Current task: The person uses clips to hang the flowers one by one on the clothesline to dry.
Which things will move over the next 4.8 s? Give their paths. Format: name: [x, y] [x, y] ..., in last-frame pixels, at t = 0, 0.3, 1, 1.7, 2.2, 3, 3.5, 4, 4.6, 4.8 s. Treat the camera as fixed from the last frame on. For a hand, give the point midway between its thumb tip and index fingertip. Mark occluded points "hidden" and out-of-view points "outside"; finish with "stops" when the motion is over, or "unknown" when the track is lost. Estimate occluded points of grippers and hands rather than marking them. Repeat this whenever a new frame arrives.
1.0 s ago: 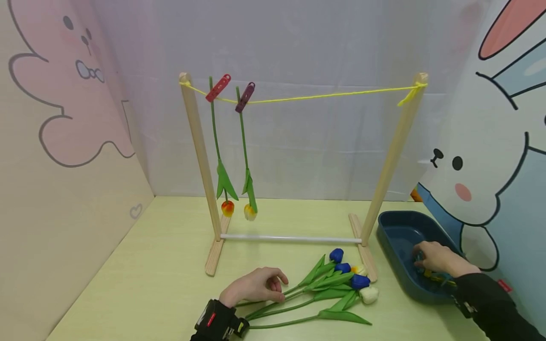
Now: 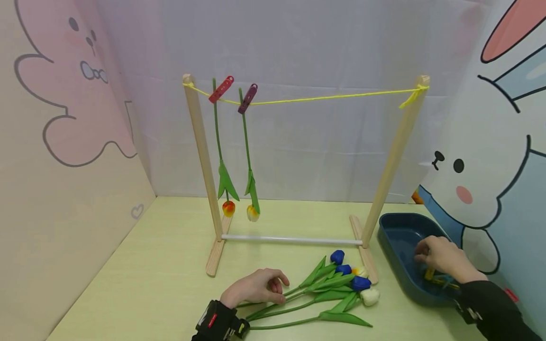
teal clothespin: [423, 254] [430, 248] [440, 229] [414, 235] [378, 219] [347, 215] [360, 218] [372, 215] stops
right hand: [414, 257] [421, 249] [437, 221] [411, 220] [378, 219] [343, 208] [356, 207] [374, 205] stops

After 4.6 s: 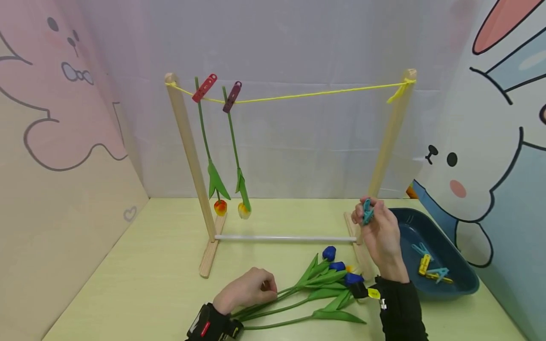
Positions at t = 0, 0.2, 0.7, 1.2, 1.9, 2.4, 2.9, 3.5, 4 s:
blue tulip: [300, 287] [300, 282] [294, 264] [282, 238] [275, 229] [265, 222] [264, 235] [254, 228] [250, 228]
left hand: [276, 298] [276, 293] [271, 275] [260, 251] [252, 242] [247, 237] [243, 233] [232, 225] [229, 223]

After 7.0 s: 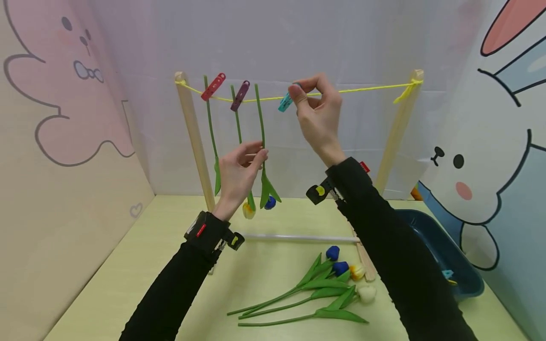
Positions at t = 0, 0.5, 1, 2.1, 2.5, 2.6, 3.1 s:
teal clothespin: [287, 100] [275, 87] [269, 89] [266, 95] stops
left hand: [264, 148] [266, 145] [264, 145] [264, 144] [261, 146] [257, 148] [273, 222]
right hand: [290, 88] [281, 70] [274, 71] [269, 78] [275, 82] [283, 89] [336, 170]

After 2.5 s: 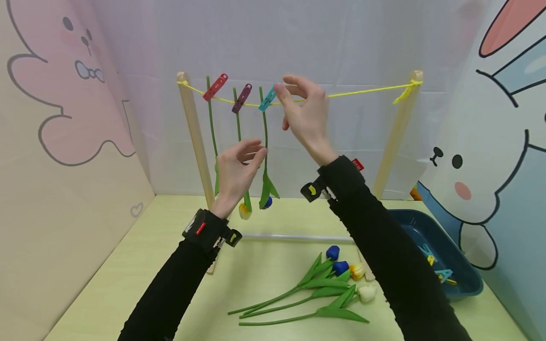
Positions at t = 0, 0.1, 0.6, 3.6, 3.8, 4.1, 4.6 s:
yellow clothespin: [431, 260] [431, 260] hidden hidden [424, 261] [421, 248] [393, 223]
left hand: [262, 146] [259, 148] [274, 222] [280, 288] stops
right hand: [277, 83] [285, 89] [337, 170] unknown

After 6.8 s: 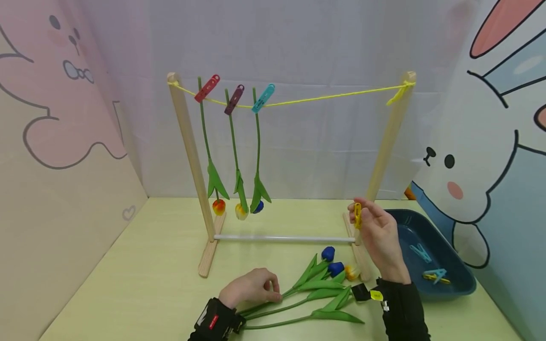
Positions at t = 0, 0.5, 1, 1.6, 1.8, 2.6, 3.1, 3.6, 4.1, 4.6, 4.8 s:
yellow clothespin: [357, 216] [360, 218] [359, 219] [358, 219] [359, 220] [362, 218] [370, 216] [376, 216] stops
blue tulip: [296, 290] [296, 290] [295, 287] [295, 284] [295, 284] [297, 275] [293, 255] [291, 244] [284, 233] [282, 225] [282, 230]
left hand: [279, 299] [277, 301] [276, 298] [275, 294] [276, 294] [277, 283] [272, 264] [271, 253] [268, 248] [265, 239] [261, 238]
right hand: [357, 205] [357, 204] [356, 206] [355, 207] [356, 208] [359, 207] [368, 204] [376, 201] stops

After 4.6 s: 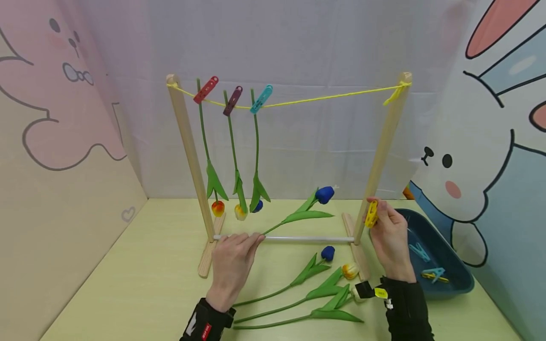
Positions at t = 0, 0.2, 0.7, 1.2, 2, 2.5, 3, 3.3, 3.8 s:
yellow clothespin: [372, 214] [372, 214] [373, 213] [374, 212] [370, 209] [366, 199] [364, 186] [360, 177] [356, 149]
blue tulip: [281, 224] [281, 230] [273, 227] [252, 224] [251, 230] [267, 218] [274, 205] [276, 198] [276, 188]
left hand: [264, 238] [260, 238] [253, 231] [233, 222] [239, 222] [259, 206] [270, 190] [274, 182] [273, 169]
right hand: [372, 199] [373, 199] [374, 199] [376, 199] [375, 198] [372, 192] [370, 179] [365, 169] [360, 140]

